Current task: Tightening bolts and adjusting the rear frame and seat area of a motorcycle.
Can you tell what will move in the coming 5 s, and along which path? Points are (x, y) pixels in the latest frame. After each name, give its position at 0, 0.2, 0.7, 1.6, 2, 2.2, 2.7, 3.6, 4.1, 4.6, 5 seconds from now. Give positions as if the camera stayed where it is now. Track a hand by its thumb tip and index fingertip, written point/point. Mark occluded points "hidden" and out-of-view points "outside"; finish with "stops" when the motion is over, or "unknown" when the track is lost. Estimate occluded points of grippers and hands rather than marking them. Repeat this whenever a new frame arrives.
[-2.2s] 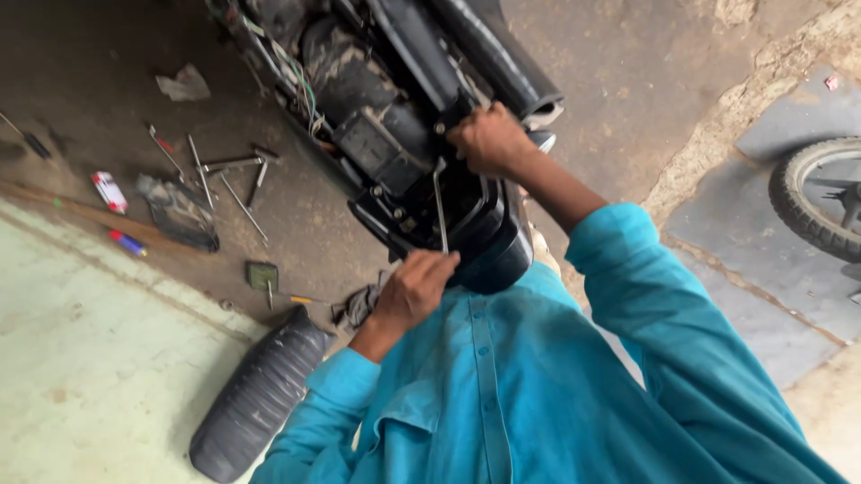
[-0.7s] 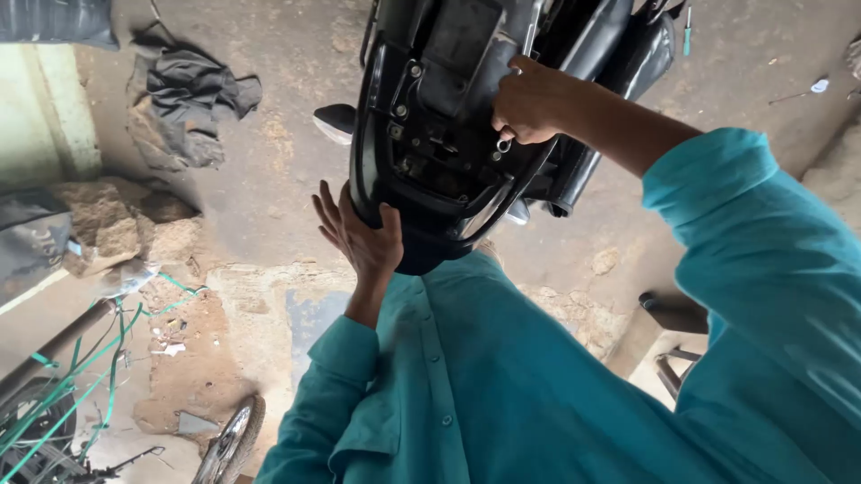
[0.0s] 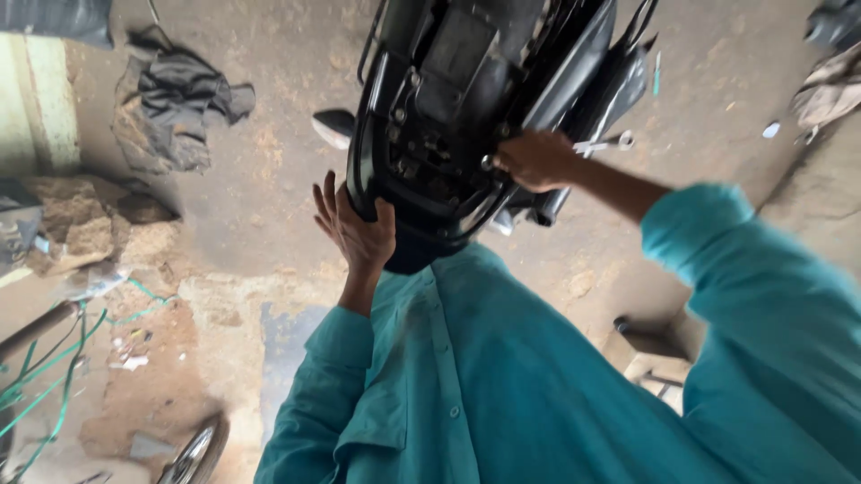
silver ring spanner: (557, 151) (551, 111) (484, 102) (481, 90) (557, 160) (571, 124) (492, 90) (563, 142) (557, 129) (517, 87) (558, 137)
right hand: (497, 162)/(503, 168) (501, 161)/(509, 160) (512, 147)/(495, 149) (511, 143)/(491, 145) (498, 165)/(517, 172) (505, 151)/(523, 160) (495, 167)/(497, 151) (507, 162)/(517, 162) (505, 167)/(509, 164) (507, 165)/(511, 160) (498, 169)/(504, 163)

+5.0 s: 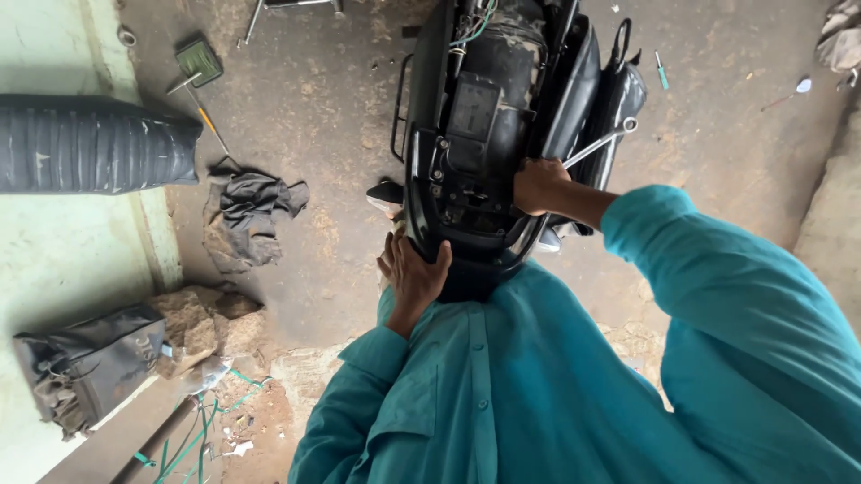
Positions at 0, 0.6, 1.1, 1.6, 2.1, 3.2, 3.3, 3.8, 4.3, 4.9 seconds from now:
silver ring spanner: (573, 160) (456, 80) (511, 136) (508, 165) (467, 83) (447, 80) (454, 83) (499, 106) (513, 155) (452, 88)
left hand: (448, 247)/(403, 229) (450, 250)/(398, 230) (455, 255)/(400, 231) (454, 276)/(396, 224) (399, 280)/(359, 248) (345, 293)/(345, 300) (344, 300)/(347, 307) (351, 295)/(357, 305) (345, 296)/(352, 304) (337, 279)/(342, 284)
right hand: (528, 200)/(532, 194) (454, 142)/(463, 134) (459, 142)/(465, 149) (455, 148)/(467, 152) (460, 143)/(474, 138) (454, 144)/(461, 140) (457, 145)/(468, 142) (446, 139)/(462, 149) (466, 157)/(463, 154) (444, 148)/(455, 140)

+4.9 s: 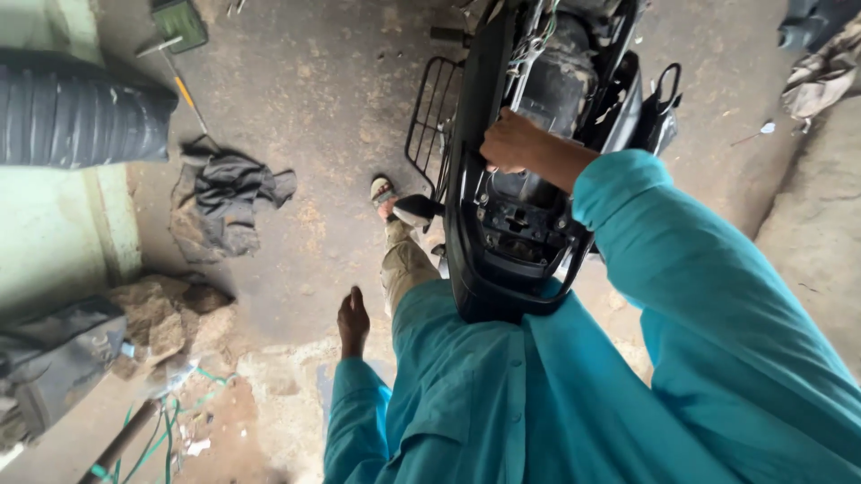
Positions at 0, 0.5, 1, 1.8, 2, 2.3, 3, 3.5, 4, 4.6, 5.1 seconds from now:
silver ring spanner: (515, 105) (529, 110) (518, 207) (526, 140) (519, 135) (538, 206) (534, 171) (519, 142) (545, 193) (539, 186) (550, 195)
left hand: (357, 282)/(357, 285) (401, 221)/(391, 211) (416, 233)/(410, 223) (483, 277)/(448, 236) stops
right hand: (498, 164)/(508, 157) (522, 149)/(520, 128) (510, 178)/(516, 195) (486, 185)/(502, 184) (485, 190)/(500, 189) (489, 189)/(500, 204) (499, 190)/(502, 190) (499, 191)/(502, 194) (493, 188)/(504, 200) (493, 198)/(498, 201) (523, 192)/(516, 192)

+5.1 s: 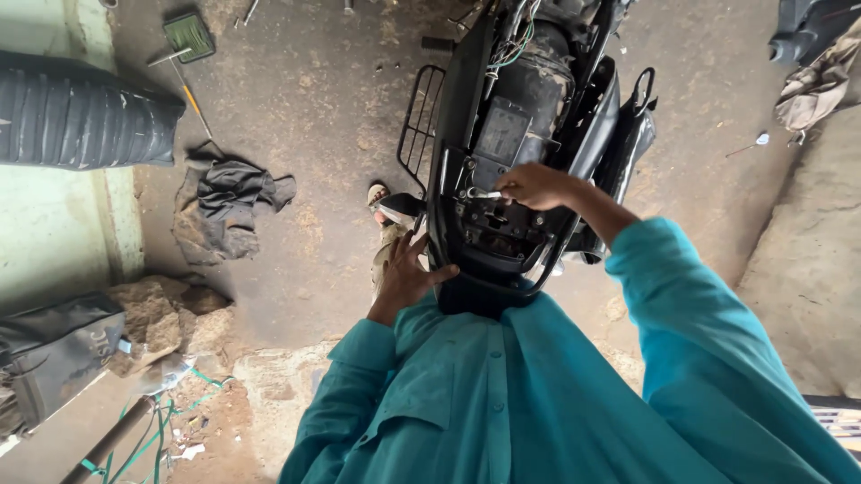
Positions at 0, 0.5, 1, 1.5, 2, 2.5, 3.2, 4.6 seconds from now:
silver ring spanner: (525, 194) (498, 143) (504, 209) (414, 179) (416, 148) (495, 137) (431, 142) (521, 138)
left hand: (457, 272)/(427, 233) (457, 270)/(426, 233) (467, 264)/(435, 223) (427, 172)/(421, 181) (437, 157)/(414, 153) (495, 155)/(491, 134) (446, 151)/(424, 144) (501, 153)/(514, 136)
right hand: (498, 191)/(493, 192) (479, 176)/(494, 172) (494, 195)/(493, 215) (563, 222)/(565, 209) (503, 264)/(548, 262) (514, 260)/(550, 253) (508, 253)/(544, 246) (511, 261)/(543, 250)

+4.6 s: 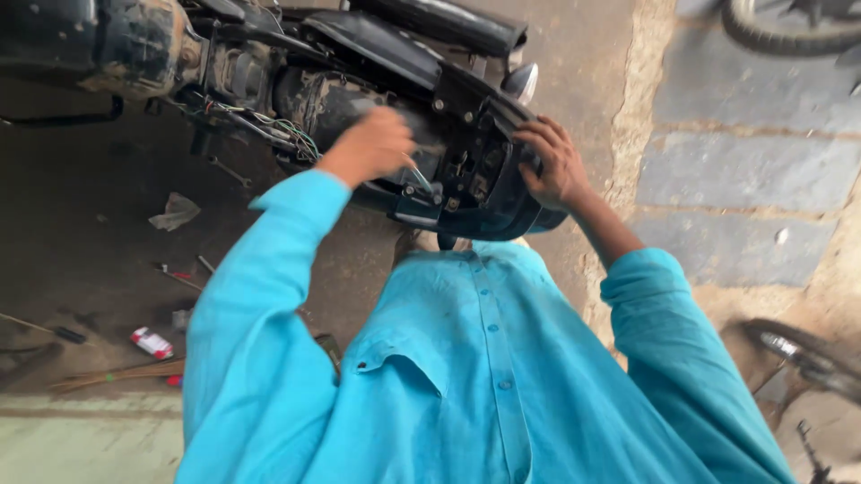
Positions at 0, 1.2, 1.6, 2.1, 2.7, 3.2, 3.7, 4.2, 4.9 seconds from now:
silver ring spanner: (400, 153) (380, 201) (371, 197) (416, 247) (411, 249) (417, 239) (416, 229) (410, 225) (395, 227)
left hand: (414, 175)/(398, 160) (399, 196)/(384, 203) (395, 209)/(377, 209) (420, 236)/(421, 242) (415, 231)/(416, 254) (419, 218)/(408, 247) (423, 211)/(403, 236) (421, 207)/(398, 229) (392, 205)/(390, 236)
right hand: (525, 169)/(517, 135) (525, 171)/(513, 140) (528, 171)/(518, 140) (527, 171)/(513, 143) (538, 192)/(557, 182) (491, 300)/(495, 296) (441, 325)/(447, 328) (418, 332)/(433, 331) (483, 330)/(502, 315)

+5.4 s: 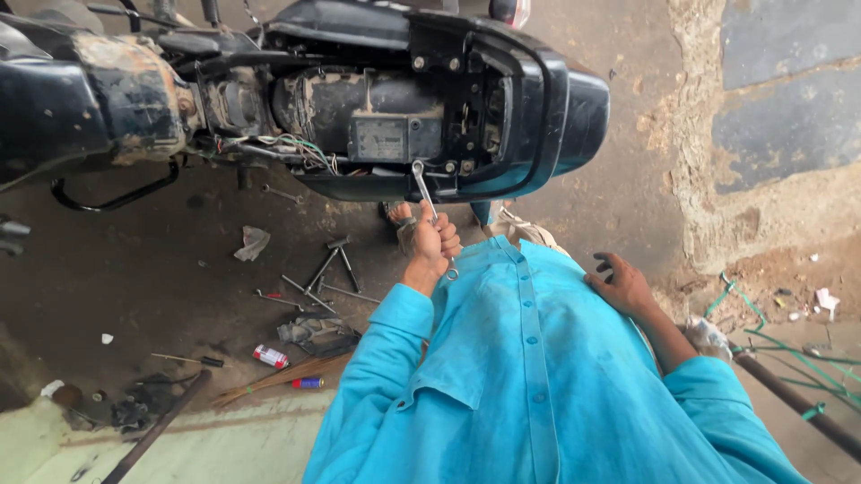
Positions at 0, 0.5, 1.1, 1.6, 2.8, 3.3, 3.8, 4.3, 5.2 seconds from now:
silver ring spanner: (435, 219) (429, 220) (402, 216) (398, 208) (445, 133) (449, 136) (389, 66) (437, 140) (424, 125)
left hand: (422, 200)/(436, 231) (418, 200)/(433, 232) (400, 196)/(395, 230) (402, 202)/(395, 226) (444, 115)/(447, 152) (442, 120)/(452, 157) (406, 76)/(378, 88) (441, 116)/(446, 153) (435, 106)/(432, 142)
right hand: (587, 278)/(599, 255) (592, 267)/(601, 245) (525, 262)/(535, 244) (480, 285)/(497, 269) (497, 38)/(503, 26) (497, 33)/(503, 18) (497, 39)/(503, 24) (499, 36)/(506, 21) (504, 33)/(510, 18)

